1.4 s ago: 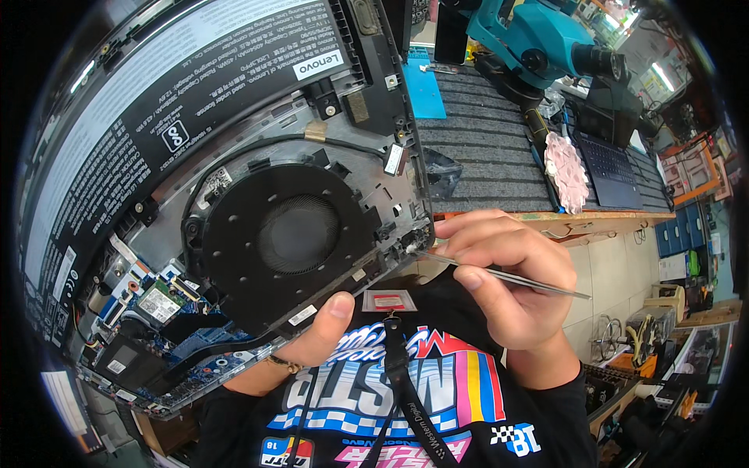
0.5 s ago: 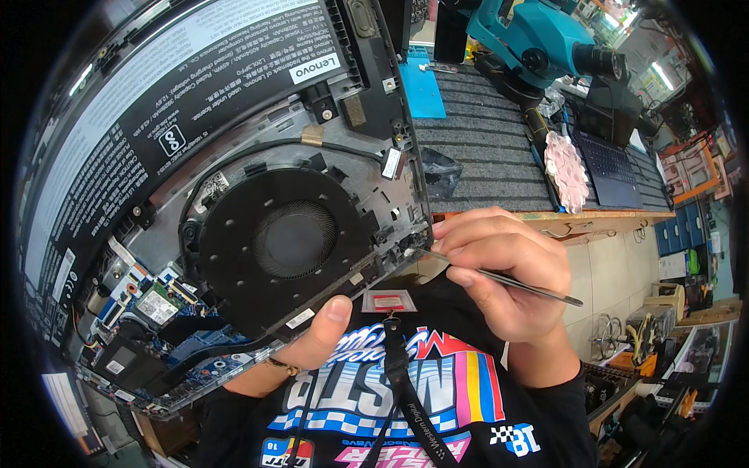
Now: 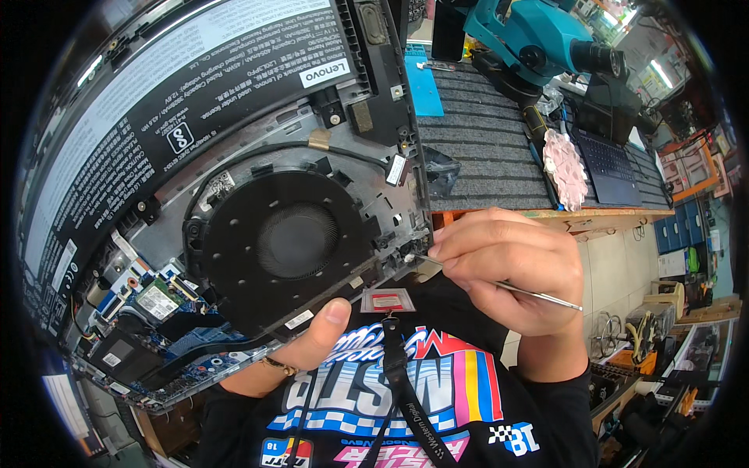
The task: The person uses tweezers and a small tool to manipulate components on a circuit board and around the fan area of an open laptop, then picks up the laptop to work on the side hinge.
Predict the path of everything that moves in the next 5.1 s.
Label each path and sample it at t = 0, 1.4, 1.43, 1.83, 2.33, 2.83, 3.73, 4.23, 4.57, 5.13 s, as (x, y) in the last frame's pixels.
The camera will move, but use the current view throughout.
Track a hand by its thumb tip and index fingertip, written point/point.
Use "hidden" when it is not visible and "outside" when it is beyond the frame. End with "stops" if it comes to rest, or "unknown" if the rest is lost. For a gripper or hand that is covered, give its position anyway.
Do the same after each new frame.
metal tweezers: (503, 285) (501, 289) (500, 289) (502, 283) (496, 283) (496, 276) (524, 304) (503, 291) (507, 278) (507, 275)

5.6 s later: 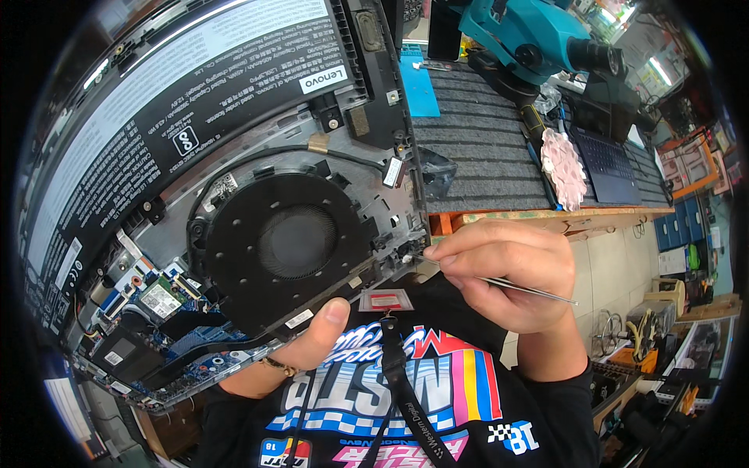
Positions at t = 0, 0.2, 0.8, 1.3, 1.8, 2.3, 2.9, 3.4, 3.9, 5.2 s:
metal tweezers: (497, 282) (499, 267) (494, 281) (495, 285) (494, 293) (501, 263) (539, 247) (585, 204) (595, 229) hidden
right hand: (454, 274)/(453, 264) (452, 269)/(451, 261) (432, 270)/(450, 262) (428, 275)/(455, 265) (421, 284)/(458, 275) (462, 254)/(475, 268) (525, 239)/(520, 244) (607, 215)/(590, 195) (629, 235)/(599, 211) (558, 210)/(560, 216)

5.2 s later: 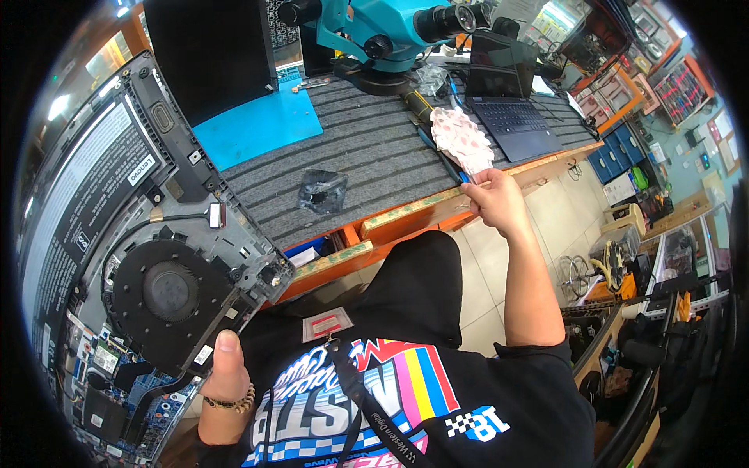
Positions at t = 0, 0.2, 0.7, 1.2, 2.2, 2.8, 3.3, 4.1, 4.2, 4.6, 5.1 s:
opened Lenovo laptop chassis: hidden hidden (116, 257) hidden hidden (124, 231) (128, 217) (130, 215) (131, 217) (132, 218) (135, 224)
metal tweezers: hidden hidden hidden hidden hidden (464, 216) (497, 251) (395, 311) (391, 320) (389, 327) (388, 316)
right hand: (468, 184)/(473, 189) (477, 181)/(481, 183) (495, 167)/(500, 164) (499, 158)/(503, 160) (526, 173)/(527, 167) (462, 194)/(452, 190) (487, 244)/(449, 200) (336, 305)/(323, 302) (334, 306)/(318, 303) (330, 305)/(314, 302) (339, 308)/(321, 300)

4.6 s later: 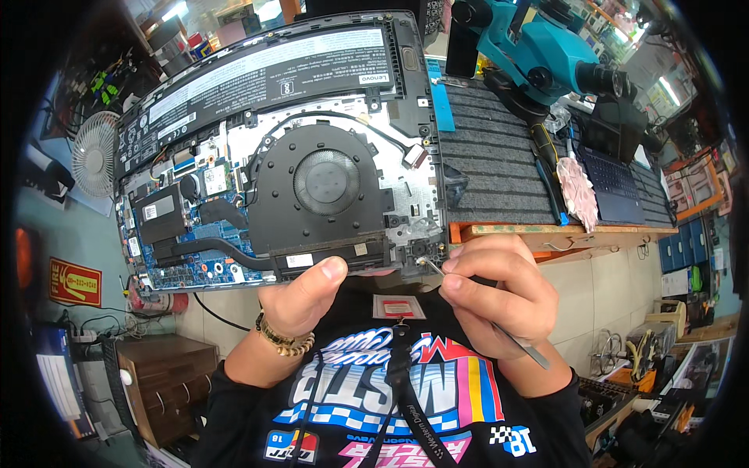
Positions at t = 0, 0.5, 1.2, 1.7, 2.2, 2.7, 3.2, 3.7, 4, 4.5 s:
opened Lenovo laptop chassis: (269, 132) (274, 139) (266, 137) (259, 140) (258, 141) (261, 146) (273, 159) (264, 160) stops
metal tweezers: (495, 325) (500, 315) (506, 310) (511, 306) (510, 313) (508, 315) (505, 314) (513, 310) (511, 313) (506, 318)
left hand: (334, 269)/(344, 199) (336, 274)/(337, 210) (336, 277)/(328, 221) (354, 282)/(355, 242) (352, 281)/(354, 236) (354, 285)/(355, 238) (345, 286)/(344, 236) (337, 283)/(338, 233) (333, 286)/(333, 232) (349, 288)/(352, 234)
right hand: (443, 289)/(444, 281) (453, 294)/(452, 281) (453, 294)/(454, 281) (454, 292)/(458, 278) (454, 296)/(454, 282) (454, 296)/(454, 286) (461, 300)/(456, 290) (470, 301)/(469, 290) (462, 300)/(473, 294) (455, 301)/(463, 292)

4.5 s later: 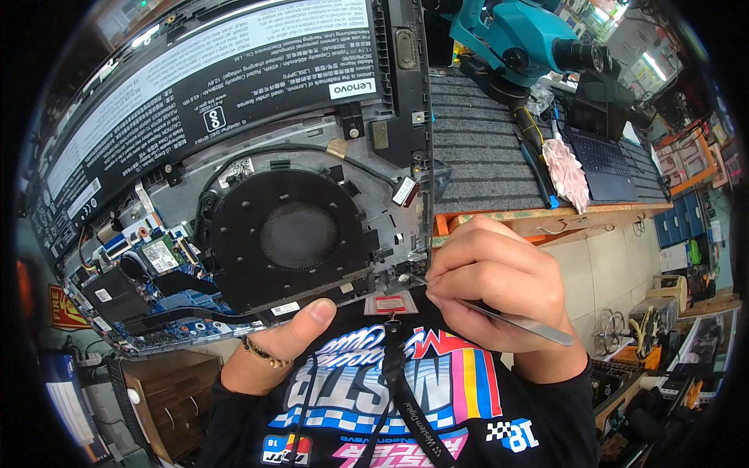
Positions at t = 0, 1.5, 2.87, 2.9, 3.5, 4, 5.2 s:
opened Lenovo laptop chassis: (226, 171) (226, 167) (226, 148) (228, 145) (248, 152) (246, 152) (224, 200)
metal tweezers: (494, 315) (494, 313) (513, 313) (516, 312) (501, 292) (498, 295) (497, 287)
left hand: (328, 295)/(328, 239) (316, 297)/(312, 233) (315, 279)/(295, 223) (313, 279)/(293, 223) (295, 263)/(311, 200) (298, 266)/(313, 203) (314, 321)/(292, 246)
right hand: (439, 300)/(445, 291) (441, 293)/(448, 290) (457, 290)/(461, 290) (458, 290)/(463, 289) (442, 280)/(453, 269) (438, 283)/(447, 273) (437, 284)/(446, 278)

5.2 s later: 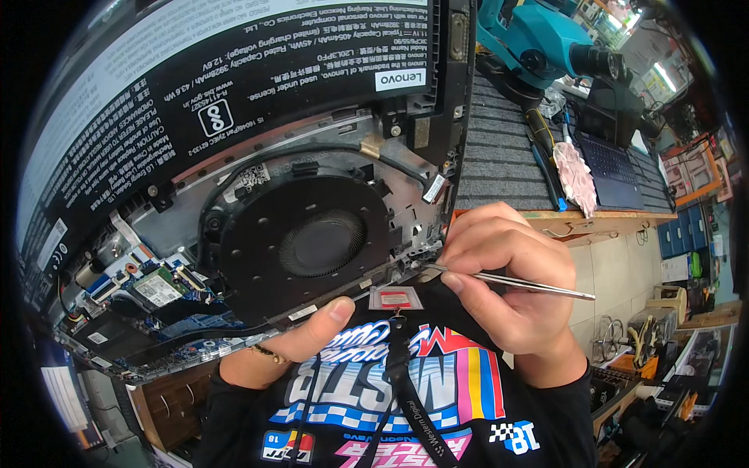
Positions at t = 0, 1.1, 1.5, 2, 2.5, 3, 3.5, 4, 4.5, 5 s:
opened Lenovo laptop chassis: (240, 181) (240, 187) (225, 159) (245, 194) (243, 196) (240, 207) (239, 205) (238, 196) (239, 199) (239, 188)
metal tweezers: (510, 281) (512, 264) (530, 214) (443, 190) (422, 182) (415, 182) (412, 182) (418, 184) (409, 186) (418, 192)
left hand: (325, 309)/(307, 231) (337, 297)/(319, 233) (319, 252)/(303, 206) (343, 229)/(340, 211) (345, 233)/(347, 211) (347, 237)/(347, 211) (346, 237)/(345, 210) (345, 233)/(347, 211) stops
right hand: (451, 276)/(461, 270) (455, 265)/(467, 259) (490, 215)/(505, 205) (412, 198)/(420, 190) (399, 191)/(399, 188) (393, 190)/(394, 193) (389, 191)/(392, 195) (394, 189)/(392, 196) (387, 193)/(391, 199) (395, 195)/(393, 198)

